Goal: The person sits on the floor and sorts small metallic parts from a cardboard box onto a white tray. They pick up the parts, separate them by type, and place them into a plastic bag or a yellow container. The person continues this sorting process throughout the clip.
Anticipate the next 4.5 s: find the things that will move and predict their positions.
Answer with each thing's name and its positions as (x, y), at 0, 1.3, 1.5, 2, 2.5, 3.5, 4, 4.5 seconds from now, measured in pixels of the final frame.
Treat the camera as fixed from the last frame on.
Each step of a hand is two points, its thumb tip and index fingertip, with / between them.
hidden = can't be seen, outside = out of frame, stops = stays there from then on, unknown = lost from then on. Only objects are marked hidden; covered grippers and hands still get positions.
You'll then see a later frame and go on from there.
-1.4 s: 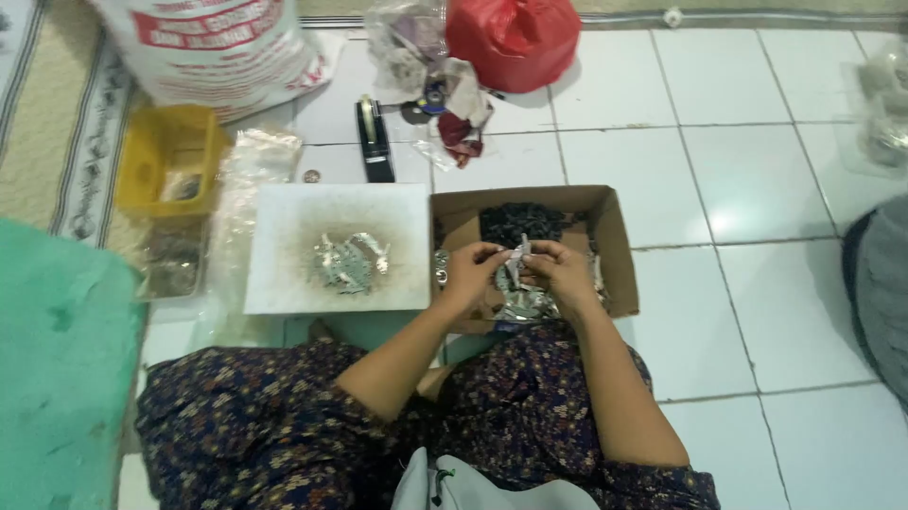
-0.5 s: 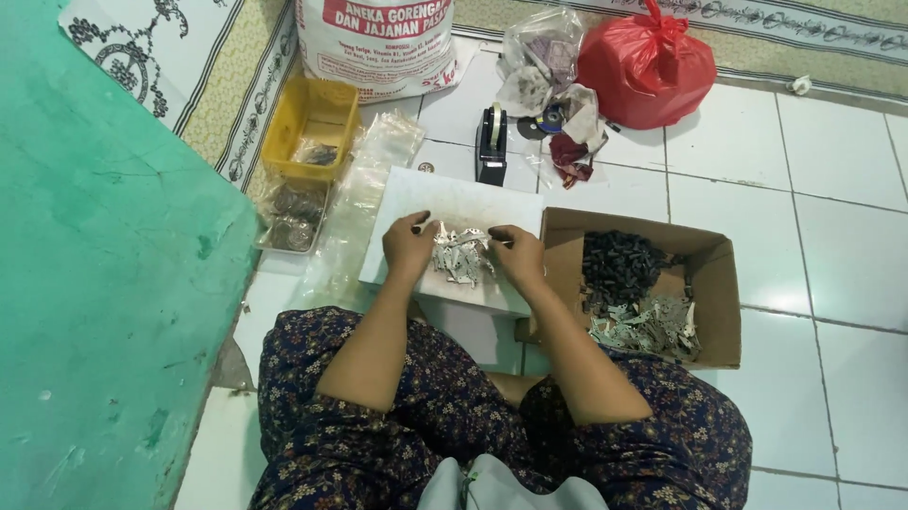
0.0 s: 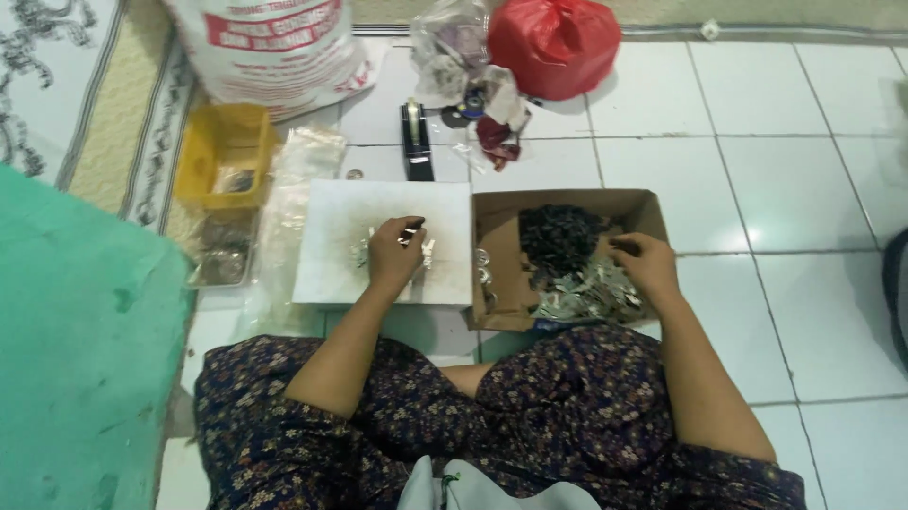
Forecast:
bunch of flat silver metal parts: hidden (608, 276) (613, 273) (621, 264) (550, 252) hidden hidden hidden
left hand: (422, 233)/(420, 221) (592, 300)/(598, 286) (599, 293)/(594, 272) (622, 263)/(607, 262) (557, 251)/(543, 245) (369, 226)/(359, 215) (557, 267)/(562, 252) (593, 302)/(603, 284)
right hand: (613, 253)/(615, 240) (615, 301)/(613, 290) (619, 295)/(622, 285) (620, 276)/(619, 270) (557, 264)/(559, 250) (501, 252)/(500, 236) (626, 277)/(627, 265) (614, 293)/(614, 270)

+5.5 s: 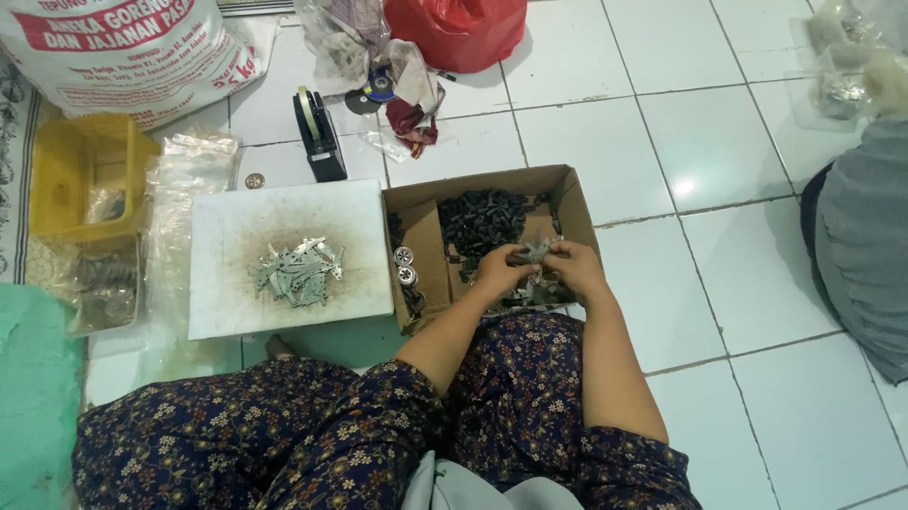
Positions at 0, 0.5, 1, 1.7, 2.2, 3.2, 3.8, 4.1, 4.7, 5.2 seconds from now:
bunch of flat silver metal parts: (535, 254) (458, 256) (302, 269) hidden hidden hidden hidden hidden hidden hidden
bunch of flat silver metal parts: hidden hidden hidden hidden hidden (546, 262) (540, 249) (486, 246) (290, 257) hidden
left hand: (535, 265)/(520, 247) (451, 263)/(441, 253) (296, 271)/(282, 255) (258, 255)/(247, 243) (458, 265)/(461, 247) (533, 269)/(536, 254) (539, 252)/(532, 239) (485, 258)/(476, 243) (285, 263)/(280, 254) (210, 255)/(200, 242)
right hand: (541, 260)/(546, 251) (463, 259)/(461, 253) (308, 260)/(310, 258) (451, 246)/(455, 226) (559, 268)/(558, 257) (551, 273)/(550, 265) (545, 247)/(552, 234) (491, 248)/(497, 227) (294, 252)/(293, 230) (284, 237)/(278, 221)

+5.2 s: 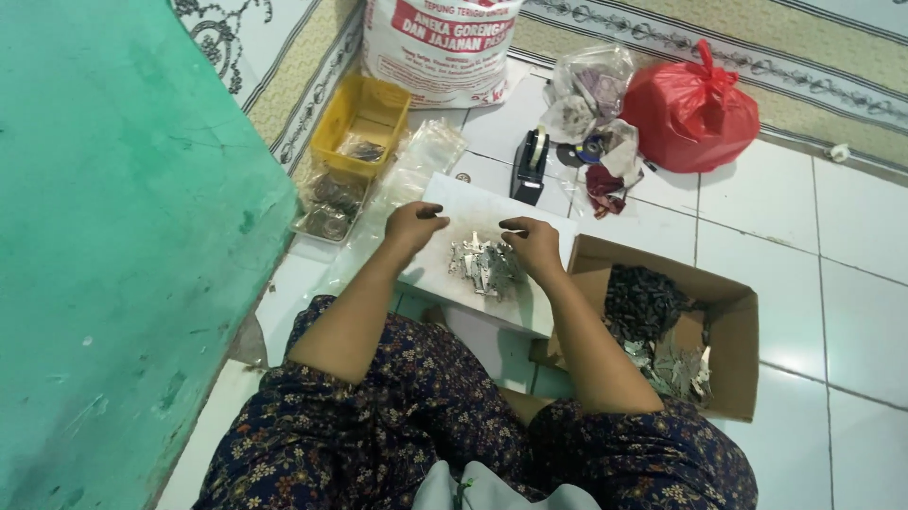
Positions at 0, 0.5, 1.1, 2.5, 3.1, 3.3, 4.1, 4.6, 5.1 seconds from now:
small clear plastic bag: hidden hidden (393, 212) (458, 201) (523, 252) (507, 241) (479, 232) (479, 238) (439, 229)
left hand: (448, 223)/(440, 210) (370, 221)/(361, 201) (374, 205)/(380, 196) (405, 184)/(404, 167) (530, 276)/(516, 255) (507, 249)/(501, 243) (455, 253)/(453, 222) (467, 260)/(468, 222) (421, 232)/(429, 214)
right hand: (504, 235)/(504, 222) (409, 222)/(405, 206) (391, 215)/(396, 185) (479, 206)/(501, 156) (517, 255)/(528, 239) (521, 257)/(529, 251) (480, 251)/(510, 206) (485, 246)/(515, 212) (460, 230)/(491, 199)

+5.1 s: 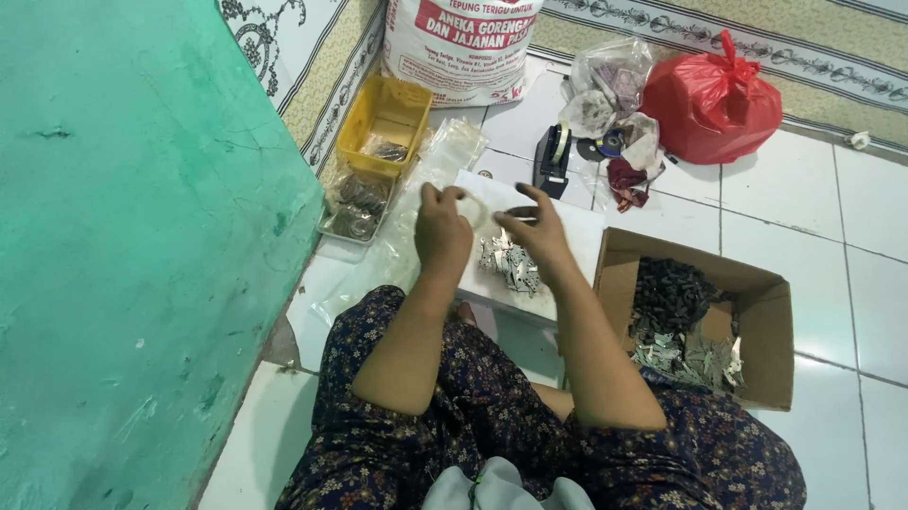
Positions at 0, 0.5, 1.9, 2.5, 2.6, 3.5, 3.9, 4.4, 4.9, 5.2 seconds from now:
small clear plastic bag: (470, 217) (499, 231) (493, 229) (487, 224) (489, 223) (486, 245) (489, 249) (501, 245) (501, 241) (500, 234)
handful of flat silver metal parts: hidden (516, 255) (519, 184) (488, 217) hidden hidden hidden hidden hidden hidden
handful of flat silver metal parts: hidden hidden hidden hidden hidden (512, 243) (519, 249) (534, 205) (515, 221) (519, 212)
left hand: (452, 220)/(460, 201) (486, 237)/(490, 215) (496, 239)/(486, 215) (491, 235)/(488, 206) (490, 232)/(488, 203) (481, 240)/(479, 225) (486, 235)/(480, 223) (493, 233)/(489, 216) (491, 240)/(492, 205) (488, 238)/(492, 203)
right hand: (492, 216)/(520, 186) (507, 270)/(519, 239) (504, 198)/(520, 191) (500, 225)/(500, 211) (504, 223)/(503, 210) (520, 253)/(517, 237) (526, 253)/(527, 237) (528, 209)/(537, 185) (522, 222)/(510, 205) (519, 209)/(521, 193)

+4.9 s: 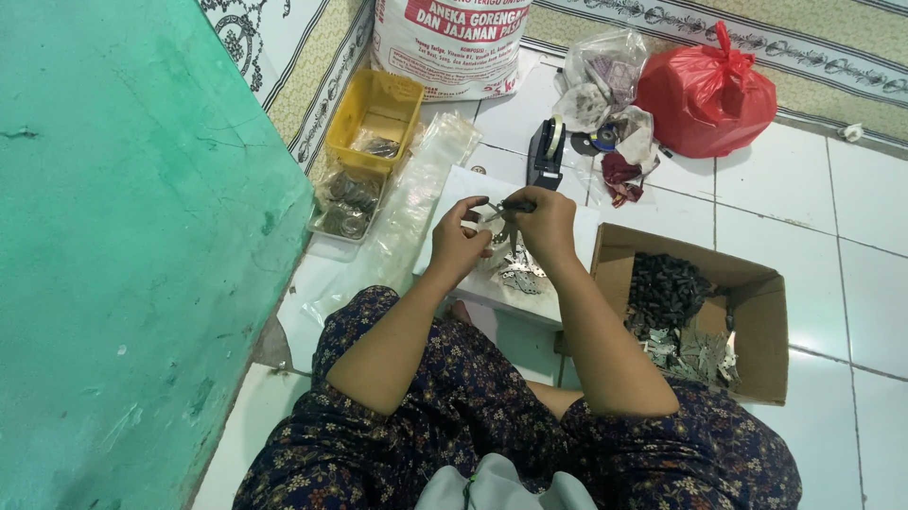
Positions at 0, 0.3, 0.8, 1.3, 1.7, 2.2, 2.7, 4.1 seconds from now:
handful of flat silver metal parts: (508, 217) (512, 208) (505, 199) (485, 219) (499, 219) hidden hidden hidden
handful of flat silver metal parts: hidden hidden hidden hidden hidden (509, 235) (505, 241) (499, 211)
left hand: (484, 237)/(485, 201) (480, 234)/(484, 199) (488, 238)/(486, 201) (475, 221)/(467, 194) (481, 214)/(475, 187) (473, 232)/(474, 220) (470, 203)/(458, 201) (487, 222)/(487, 202)
right hand: (515, 218)/(503, 200) (512, 205)/(514, 189) (511, 199)/(509, 188) (495, 232)/(493, 219) (513, 218)/(508, 212) (508, 241)/(516, 224) (497, 259)/(513, 241) (506, 213)/(503, 193)

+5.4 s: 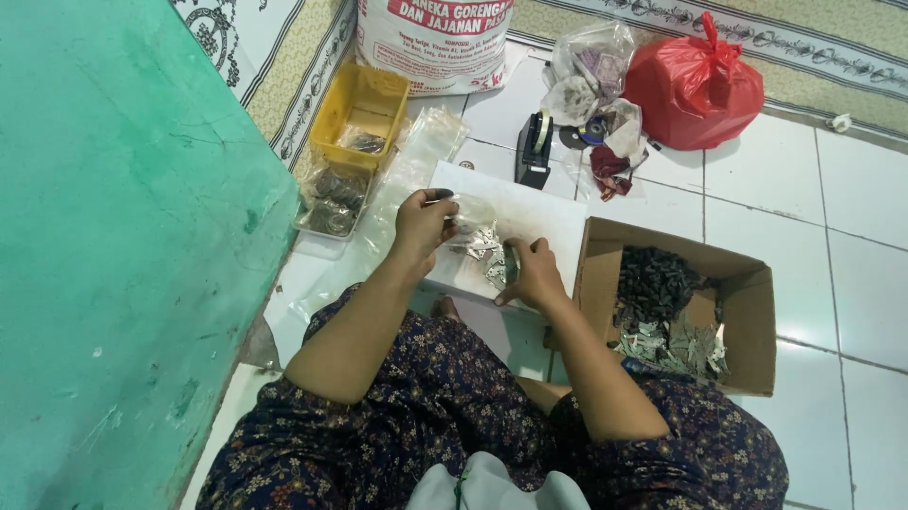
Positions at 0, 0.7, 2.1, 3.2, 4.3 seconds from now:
small clear plastic bag: (470, 224) (444, 194) (481, 236) (480, 234) (469, 236)
handful of flat silver metal parts: (502, 264) (479, 239) (537, 217) (489, 208) hidden
left hand: (455, 210)/(450, 196) (431, 197)/(424, 182) (462, 211)/(459, 212) (474, 208)/(466, 200) (456, 198)/(456, 194)
right hand: (499, 302)/(507, 244) (469, 256)/(464, 237) (541, 233)/(547, 214) (495, 218)/(494, 202) (486, 233)/(476, 215)

